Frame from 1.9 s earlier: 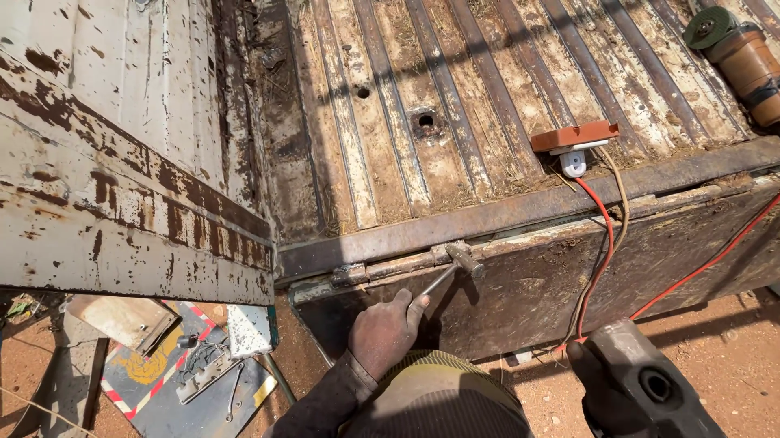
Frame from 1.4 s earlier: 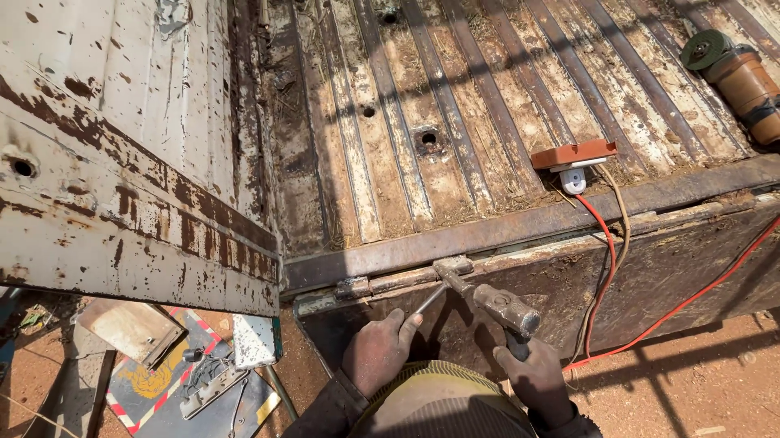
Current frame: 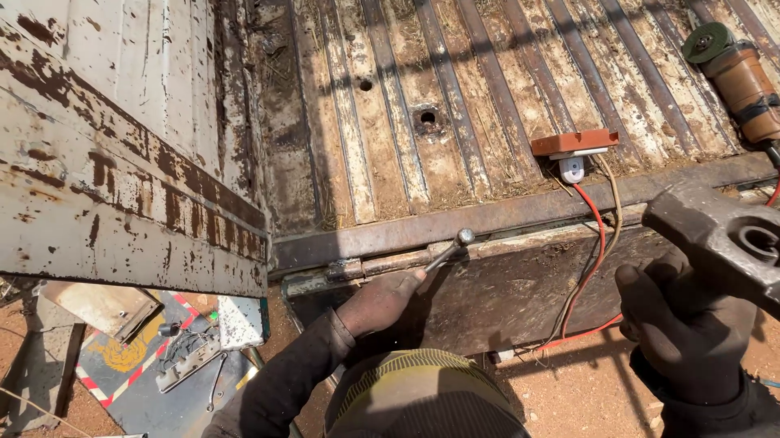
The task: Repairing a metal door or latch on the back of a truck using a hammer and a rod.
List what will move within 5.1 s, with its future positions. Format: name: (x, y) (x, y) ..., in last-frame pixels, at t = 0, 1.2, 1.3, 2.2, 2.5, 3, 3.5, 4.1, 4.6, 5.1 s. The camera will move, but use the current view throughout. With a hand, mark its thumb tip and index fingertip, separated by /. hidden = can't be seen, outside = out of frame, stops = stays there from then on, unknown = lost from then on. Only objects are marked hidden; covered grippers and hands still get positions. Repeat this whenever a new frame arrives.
small metal chipping hammer: (446, 253) (437, 249) (436, 250) (433, 252) (432, 252) (439, 275) (427, 254) (426, 251) (429, 252) (441, 269)
heavy club hammer with dark handle: (719, 258) (695, 239) (559, 235) (574, 211) (524, 237) (639, 226) (714, 301) (540, 232) (554, 222) (733, 415)
left hand: (418, 270)/(414, 289) (409, 266)/(406, 272) (408, 266)/(404, 275) (400, 263)/(390, 280) (400, 264)/(393, 273) (403, 289)/(393, 304) (392, 264)/(388, 275) (394, 261)/(387, 276) (397, 264)/(385, 284) (411, 288)/(391, 292)
right hand: (596, 281)/(617, 299) (557, 254)/(574, 259) (514, 253)/(528, 256) (565, 278)/(586, 283) (509, 260)/(520, 268) (580, 285)/(600, 303) (612, 315)/(621, 323) (523, 296)/(543, 292) (538, 281)/(557, 295) (652, 351)/(654, 364)

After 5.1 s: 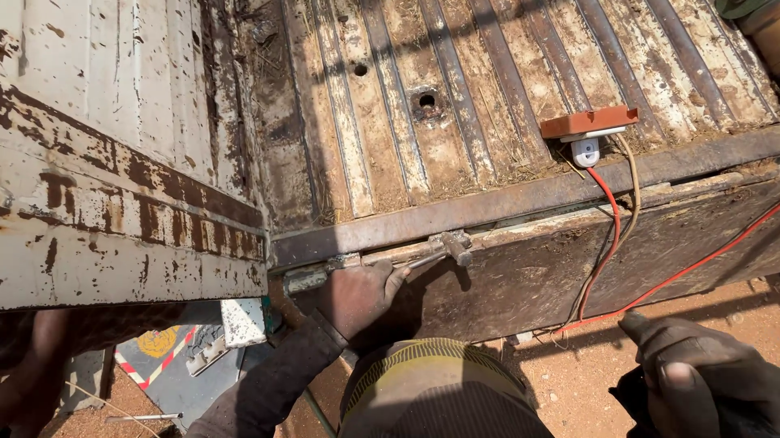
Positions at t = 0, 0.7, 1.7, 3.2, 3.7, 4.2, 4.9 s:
small metal chipping hammer: (436, 255) (434, 256) (418, 254) (605, 234) (632, 210) (686, 264) (680, 229)
heavy club hammer with dark handle: (737, 414) (615, 405) (670, 398) (591, 432) (619, 409) (643, 389) outside
orange extension socket with white plug: (589, 127) (589, 127) (589, 127) (589, 127) (573, 120) (599, 144) (599, 144)
left hand: (405, 276)/(385, 280) (407, 272)/(389, 284) (392, 272)/(373, 288) (592, 256)/(562, 257) (589, 205)/(591, 197) (659, 280)/(633, 282) (676, 257)/(652, 274)
right hand: (652, 344)/(655, 356) (541, 331)/(549, 343) (546, 335)/(552, 347) outside unknown

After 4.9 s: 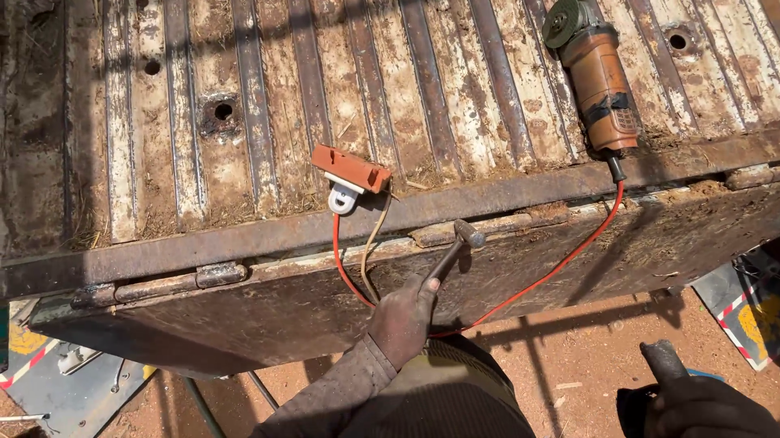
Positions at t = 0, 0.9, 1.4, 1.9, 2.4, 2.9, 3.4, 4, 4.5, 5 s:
small metal chipping hammer: (450, 254) (450, 244) (447, 243) (447, 246) (442, 244) (414, 256) (433, 244) (435, 241) (470, 237) (471, 237)
heavy club hammer with dark handle: (670, 371) (514, 245) (571, 286) (686, 349) (694, 347) (533, 248) (689, 353) (558, 226) (772, 312) (527, 258)
left hand: (434, 284)/(424, 298) (444, 272)/(430, 286) (437, 273)/(426, 284) (436, 277)/(422, 287) (432, 276)/(420, 290) (406, 287)/(408, 305) (426, 269)/(430, 281) (423, 266)/(427, 291) (463, 264)/(456, 286) (464, 267)/(449, 285)
right hand: (637, 422)/(641, 408) (513, 287)/(530, 299) (536, 276)/(540, 288) (628, 301)/(619, 320) (653, 331)/(636, 330) (525, 305)/(524, 301) (593, 330)/(581, 319) (546, 273)/(566, 286) (650, 293)/(646, 297) (516, 296)/(527, 302)

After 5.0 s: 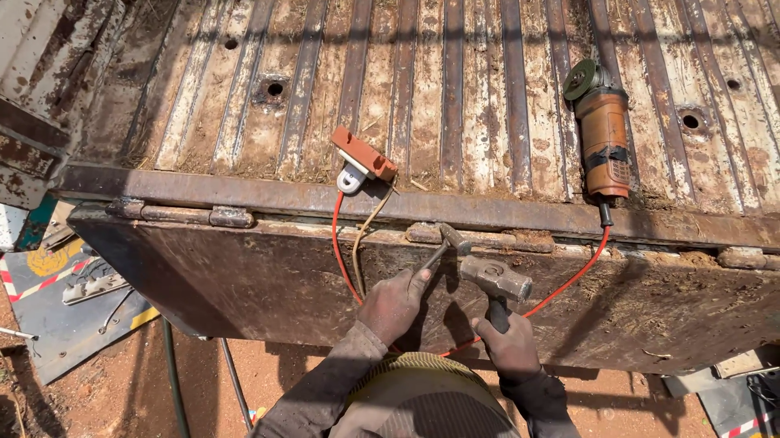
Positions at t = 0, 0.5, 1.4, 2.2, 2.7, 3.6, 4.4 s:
small metal chipping hammer: (440, 251) (433, 250) (437, 247) (426, 234) (399, 213) (412, 231) (413, 234)
heavy club hammer with dark handle: (496, 290) (488, 267) (530, 287) (711, 284) (519, 242) (566, 201) (660, 242)
left hand: (425, 274)/(411, 291) (417, 271)/(407, 288) (422, 267)/(416, 292) (406, 250)/(390, 281) (382, 233)/(371, 265) (391, 243)/(378, 258) (388, 246)/(365, 270)
right hand: (477, 323)/(487, 332) (486, 297)/(496, 314) (504, 323)/(515, 332) (616, 258)/(613, 285) (527, 298)/(547, 298) (574, 259)/(571, 293) (638, 310)/(592, 307)

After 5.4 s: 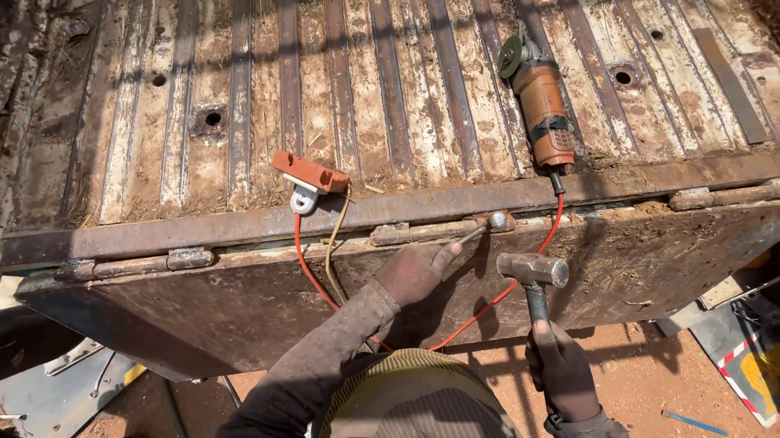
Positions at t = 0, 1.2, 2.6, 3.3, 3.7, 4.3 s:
small metal chipping hammer: (477, 232) (490, 227) (443, 249) (489, 229) (481, 225) (472, 228)
heavy club hammer with dark handle: (534, 285) outside (503, 268) (763, 332) (557, 259) (536, 256)
left hand: (453, 250)/(437, 270) (469, 236)/(450, 243) (415, 273)/(399, 276) (475, 242)/(452, 275) (470, 242)/(452, 271) (465, 245)/(450, 272)
right hand: (541, 326)/(533, 352) (741, 317)/(674, 314) (513, 302)/(511, 322) (686, 343)/(660, 348) (543, 300)/(557, 326) (532, 294)/(540, 309)

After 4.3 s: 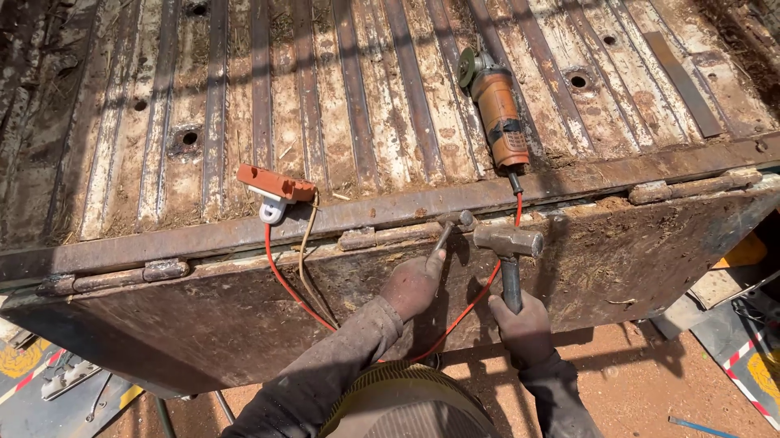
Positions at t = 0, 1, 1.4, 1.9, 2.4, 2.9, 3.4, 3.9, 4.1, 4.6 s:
small metal chipping hammer: (446, 234) (450, 233) (444, 234) (449, 238) (435, 229) (442, 236) (461, 243) (463, 238) (454, 229) (467, 241)
heavy club hammer with dark handle: (508, 257) (691, 342) (638, 263) (693, 358) (558, 266) (582, 289) (707, 417) (525, 265) (585, 267) (594, 300)
left hand: (440, 251)/(429, 278) (442, 254)/(433, 282) (433, 253)/(427, 283) (438, 259)/(430, 288) (427, 245)/(422, 280) (443, 250)/(443, 285) (459, 258)/(464, 290) (457, 256)/(465, 291) (446, 247)/(452, 276) (447, 248)/(436, 267)
right hand: (506, 294)/(516, 309) (582, 263)/(587, 279) (563, 305)/(575, 328) (570, 296)/(573, 317) (528, 322)/(545, 340) (542, 334)/(554, 357) (632, 346)/(634, 369) (550, 314)/(562, 307) (573, 322)/(590, 320) (563, 342)/(574, 356)

